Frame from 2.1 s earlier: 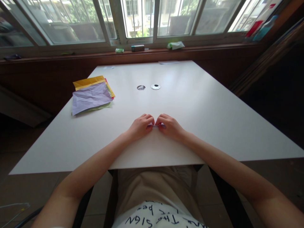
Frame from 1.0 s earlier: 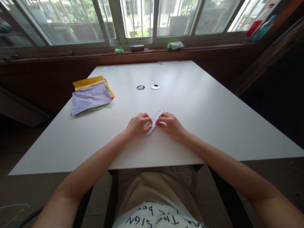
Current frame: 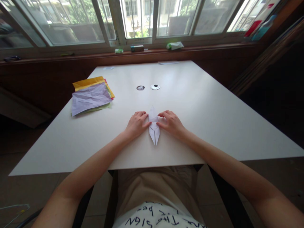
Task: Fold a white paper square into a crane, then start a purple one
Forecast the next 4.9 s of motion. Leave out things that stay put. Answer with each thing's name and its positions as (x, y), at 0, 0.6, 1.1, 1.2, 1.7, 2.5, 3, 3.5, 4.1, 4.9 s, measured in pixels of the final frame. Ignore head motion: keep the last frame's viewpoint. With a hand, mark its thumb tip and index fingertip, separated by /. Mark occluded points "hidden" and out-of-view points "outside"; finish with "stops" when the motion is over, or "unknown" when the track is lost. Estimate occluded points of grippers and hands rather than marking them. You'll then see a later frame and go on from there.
left hand: (151, 122)/(149, 116) (152, 123)/(151, 115) (151, 123)/(149, 108) (151, 123)/(148, 108) (151, 122)/(148, 108) (153, 121)/(149, 108) (154, 122)/(148, 107) (151, 118)/(147, 107) (156, 120)/(155, 121) (158, 122)/(158, 122)
right hand: (158, 122)/(158, 117) (158, 122)/(157, 118) (157, 122)/(156, 118) (157, 122)/(156, 118) (157, 122)/(155, 117) (157, 122)/(155, 117) (158, 121)/(155, 117) (156, 123)/(156, 111) (157, 120)/(157, 118) (157, 119)/(158, 124)

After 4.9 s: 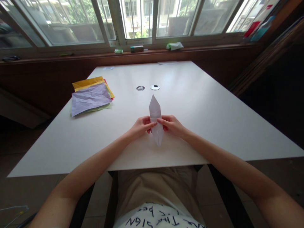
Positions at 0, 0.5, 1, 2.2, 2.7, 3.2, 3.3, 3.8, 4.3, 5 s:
white folded paper crane: (156, 121) (156, 121) (153, 119) (146, 112) (141, 110) (157, 123) (158, 120) (167, 109) (157, 120) (157, 119)
left hand: (158, 123)/(158, 122) (160, 125)/(161, 125) (156, 121)/(157, 121) (150, 115)/(150, 114) (144, 111)/(144, 110) (160, 127)/(162, 128) (160, 128)/(162, 131) (160, 127)/(160, 132) (156, 119)/(156, 121) (156, 120)/(150, 117)
right hand: (157, 119)/(158, 125) (157, 120)/(158, 126) (156, 123)/(158, 130) (154, 129)/(160, 132) (155, 125)/(160, 131) (156, 123)/(159, 129) (157, 120)/(162, 126) (167, 109)/(171, 118) (157, 121)/(158, 127) (159, 119)/(163, 115)

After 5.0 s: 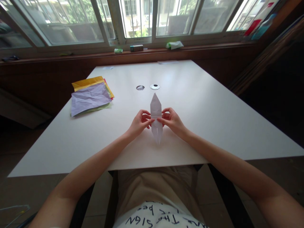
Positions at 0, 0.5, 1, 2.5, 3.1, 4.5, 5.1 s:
left hand: (155, 119)/(150, 116) (154, 119)/(156, 117) (150, 122)/(155, 119) stops
right hand: (158, 118)/(163, 114) (159, 117)/(160, 117) (161, 120)/(158, 118) stops

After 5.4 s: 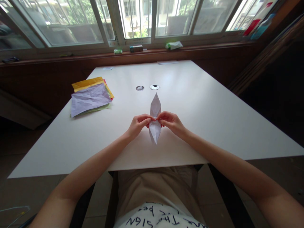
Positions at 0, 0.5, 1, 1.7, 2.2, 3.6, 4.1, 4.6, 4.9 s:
white folded paper crane: (155, 120) (155, 119) (155, 120) (155, 120) (155, 121) (155, 125) (155, 130) stops
left hand: (151, 119)/(155, 121) (152, 120)/(155, 121) (152, 119)/(155, 120) (151, 119)/(154, 119) (151, 118)/(154, 119) (147, 116)/(148, 119) (146, 115)/(145, 121) (146, 118)/(144, 123) (145, 118)/(145, 123)
right hand: (158, 121)/(158, 120) (159, 122)/(158, 121) (159, 121)/(158, 120) (158, 120)/(157, 120) (158, 120)/(158, 119) (159, 126)/(159, 125) (159, 129)/(158, 128) stops

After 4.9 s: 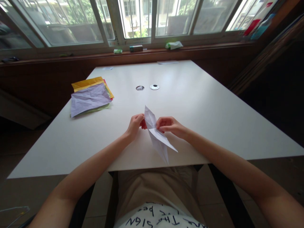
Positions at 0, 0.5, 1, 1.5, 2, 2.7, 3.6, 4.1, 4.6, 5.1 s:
white folded paper crane: (154, 131) (154, 132) (154, 132) (154, 132) (155, 136) (155, 136) (155, 135) (154, 133) (155, 120) (155, 118)
left hand: (145, 118)/(145, 123) (145, 117)/(143, 123) (144, 116)/(144, 122) (144, 117)/(144, 122) (144, 114)/(143, 121) (146, 112)/(144, 121) (145, 114)/(145, 120) (145, 112)/(144, 118) (154, 118)/(153, 120) (154, 119)/(146, 118)
right hand: (159, 130)/(158, 129) (159, 132)/(158, 130) (159, 132)/(158, 130) (159, 131)/(158, 130) (159, 135)/(158, 133) (158, 135)/(158, 134) (159, 134)/(157, 132) (158, 132)/(157, 131) (158, 120)/(160, 119) (158, 119)/(159, 117)

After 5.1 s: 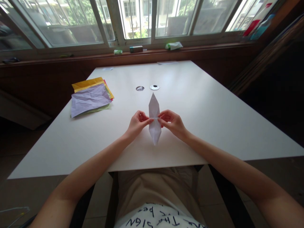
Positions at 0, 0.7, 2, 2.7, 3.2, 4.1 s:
white folded paper crane: (155, 119) (155, 117) (155, 119) (157, 113) (156, 113) (155, 117)
left hand: (153, 120)/(146, 118) (153, 119)/(150, 116) (153, 120)/(150, 115) (152, 119)/(153, 114) (152, 121)/(155, 117) (153, 122)/(155, 118)

